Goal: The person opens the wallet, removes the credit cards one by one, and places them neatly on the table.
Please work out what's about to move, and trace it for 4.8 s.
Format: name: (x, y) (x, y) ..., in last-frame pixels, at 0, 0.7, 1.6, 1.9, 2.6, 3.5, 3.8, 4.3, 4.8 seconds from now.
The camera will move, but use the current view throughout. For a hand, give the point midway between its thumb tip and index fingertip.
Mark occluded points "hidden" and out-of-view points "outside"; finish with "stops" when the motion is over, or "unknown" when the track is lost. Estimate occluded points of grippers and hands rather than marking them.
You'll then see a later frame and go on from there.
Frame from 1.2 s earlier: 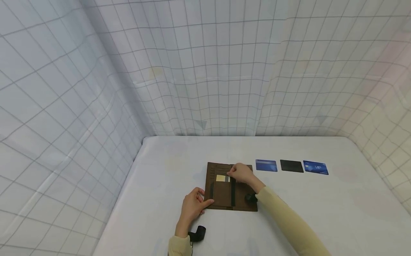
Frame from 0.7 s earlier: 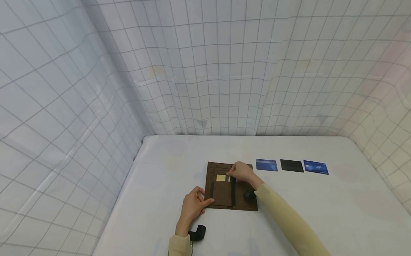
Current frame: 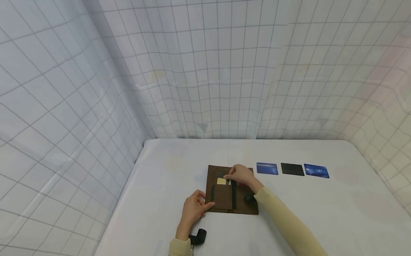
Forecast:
plain black card: (223, 175) (224, 174) (225, 174) (225, 173) (226, 172) (227, 172) (228, 172) (229, 171) (232, 170)
right hand: (221, 176) (222, 172) (222, 172) (222, 171) (224, 170) (227, 169) (229, 170) (232, 170) (235, 169)

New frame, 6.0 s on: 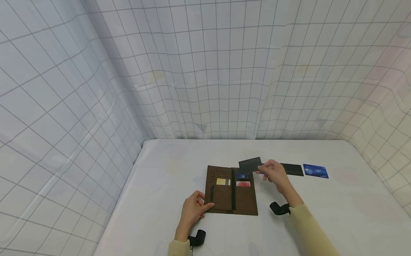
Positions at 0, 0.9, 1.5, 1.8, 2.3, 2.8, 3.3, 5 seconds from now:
plain black card: (250, 165) (264, 177) (266, 179) (266, 180) (267, 182) stops
right hand: (254, 168) (268, 179) (270, 181) (271, 183) (272, 187) (272, 188) (272, 190) (220, 182)

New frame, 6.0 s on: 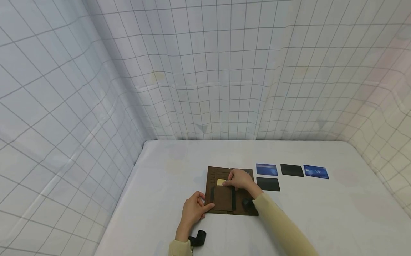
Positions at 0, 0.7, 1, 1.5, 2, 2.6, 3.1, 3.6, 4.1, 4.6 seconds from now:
gold card with black stripe: (223, 182) (224, 182) (224, 182) (224, 180) (225, 178) (225, 177) (228, 177) (231, 176) (234, 175) (248, 169)
right hand: (220, 182) (220, 180) (220, 181) (221, 178) (222, 173) (224, 172) (229, 173) (234, 175) (237, 176) (251, 171)

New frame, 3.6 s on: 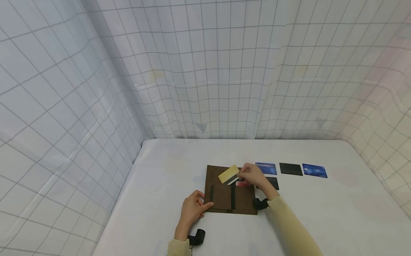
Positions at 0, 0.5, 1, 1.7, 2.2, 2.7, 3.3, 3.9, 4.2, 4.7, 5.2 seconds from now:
gold card with black stripe: (230, 175) (233, 174) (247, 168) (279, 170) (291, 177) (294, 182) stops
left hand: (202, 200) (202, 200) (202, 200) (202, 200) (202, 201) (202, 200) (202, 200) (202, 201) (201, 201) (209, 202) (223, 213)
right hand: (233, 174) (236, 175) (250, 170) (282, 174) (294, 181) (297, 187) stops

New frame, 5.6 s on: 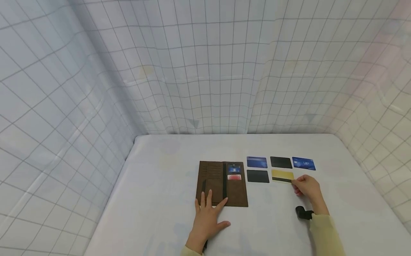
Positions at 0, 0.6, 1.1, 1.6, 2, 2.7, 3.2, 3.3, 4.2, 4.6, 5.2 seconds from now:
right hand: (288, 183) (286, 177) (246, 162) (234, 163) stops

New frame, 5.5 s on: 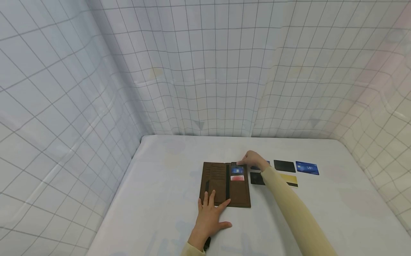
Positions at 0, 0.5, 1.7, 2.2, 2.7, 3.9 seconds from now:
right hand: (235, 165) (234, 164) (232, 163) (232, 163) (233, 161) (236, 156)

